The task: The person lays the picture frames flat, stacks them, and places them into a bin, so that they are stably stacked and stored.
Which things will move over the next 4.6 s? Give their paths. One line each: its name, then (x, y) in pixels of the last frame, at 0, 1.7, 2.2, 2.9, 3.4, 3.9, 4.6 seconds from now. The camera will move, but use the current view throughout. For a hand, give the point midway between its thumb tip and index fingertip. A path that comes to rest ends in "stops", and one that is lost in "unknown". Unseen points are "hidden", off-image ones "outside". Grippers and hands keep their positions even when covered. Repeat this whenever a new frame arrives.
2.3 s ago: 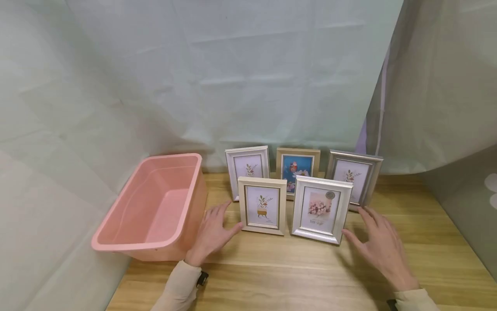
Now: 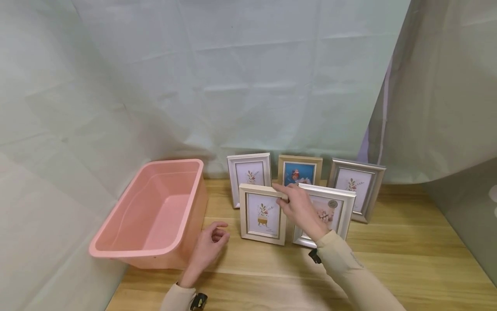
beige wooden frame with deer picture: (262, 214) (262, 226) (265, 226) (268, 227) (265, 230) (260, 234) (259, 239)
left hand: (220, 232) (218, 230) (224, 231) (223, 237) (228, 248) stops
right hand: (266, 193) (283, 213) (289, 215) (294, 220) (288, 232) (280, 246) (274, 255)

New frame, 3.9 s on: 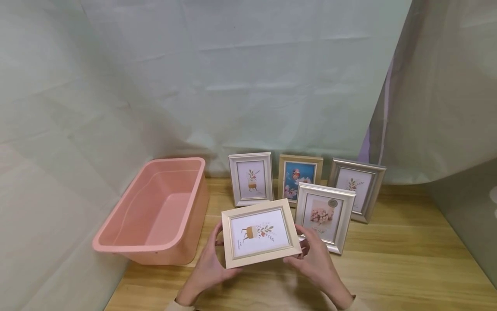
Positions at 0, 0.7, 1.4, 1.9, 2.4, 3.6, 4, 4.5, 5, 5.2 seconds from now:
beige wooden frame with deer picture: (260, 232) (259, 237) (259, 243) stops
left hand: (223, 246) (225, 246) (228, 250) (226, 251) (226, 251) (251, 230) (275, 222) (289, 220) (292, 223) (292, 224)
right hand: (279, 245) (274, 253) (275, 262) (276, 261) (275, 260) (342, 206) (340, 199) stops

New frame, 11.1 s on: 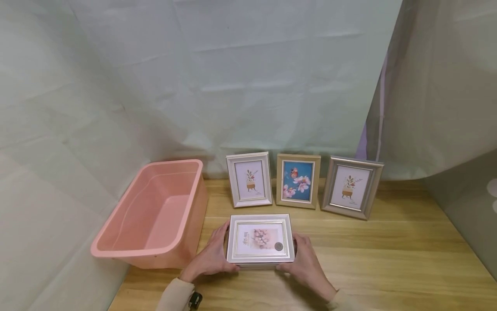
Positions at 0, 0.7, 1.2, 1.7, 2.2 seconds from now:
right hand: (275, 252) (273, 251) (272, 251) (275, 224) (266, 191)

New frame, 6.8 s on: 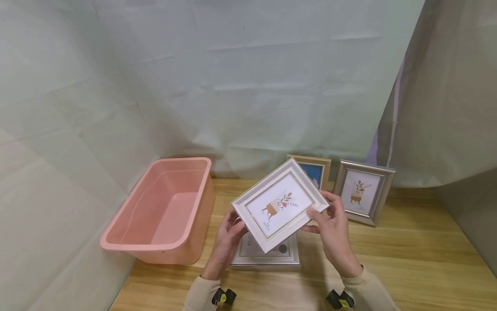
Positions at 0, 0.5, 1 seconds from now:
left hand: (237, 214) (236, 216) (241, 228)

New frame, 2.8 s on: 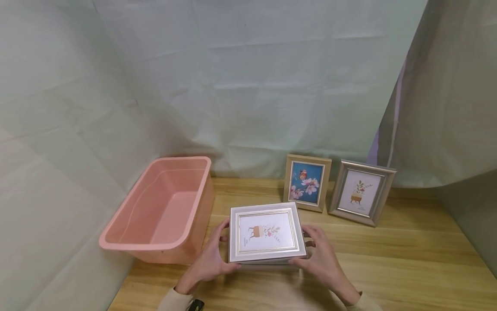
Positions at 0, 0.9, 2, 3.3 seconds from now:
right hand: (284, 245) (281, 249) (281, 250) (315, 173)

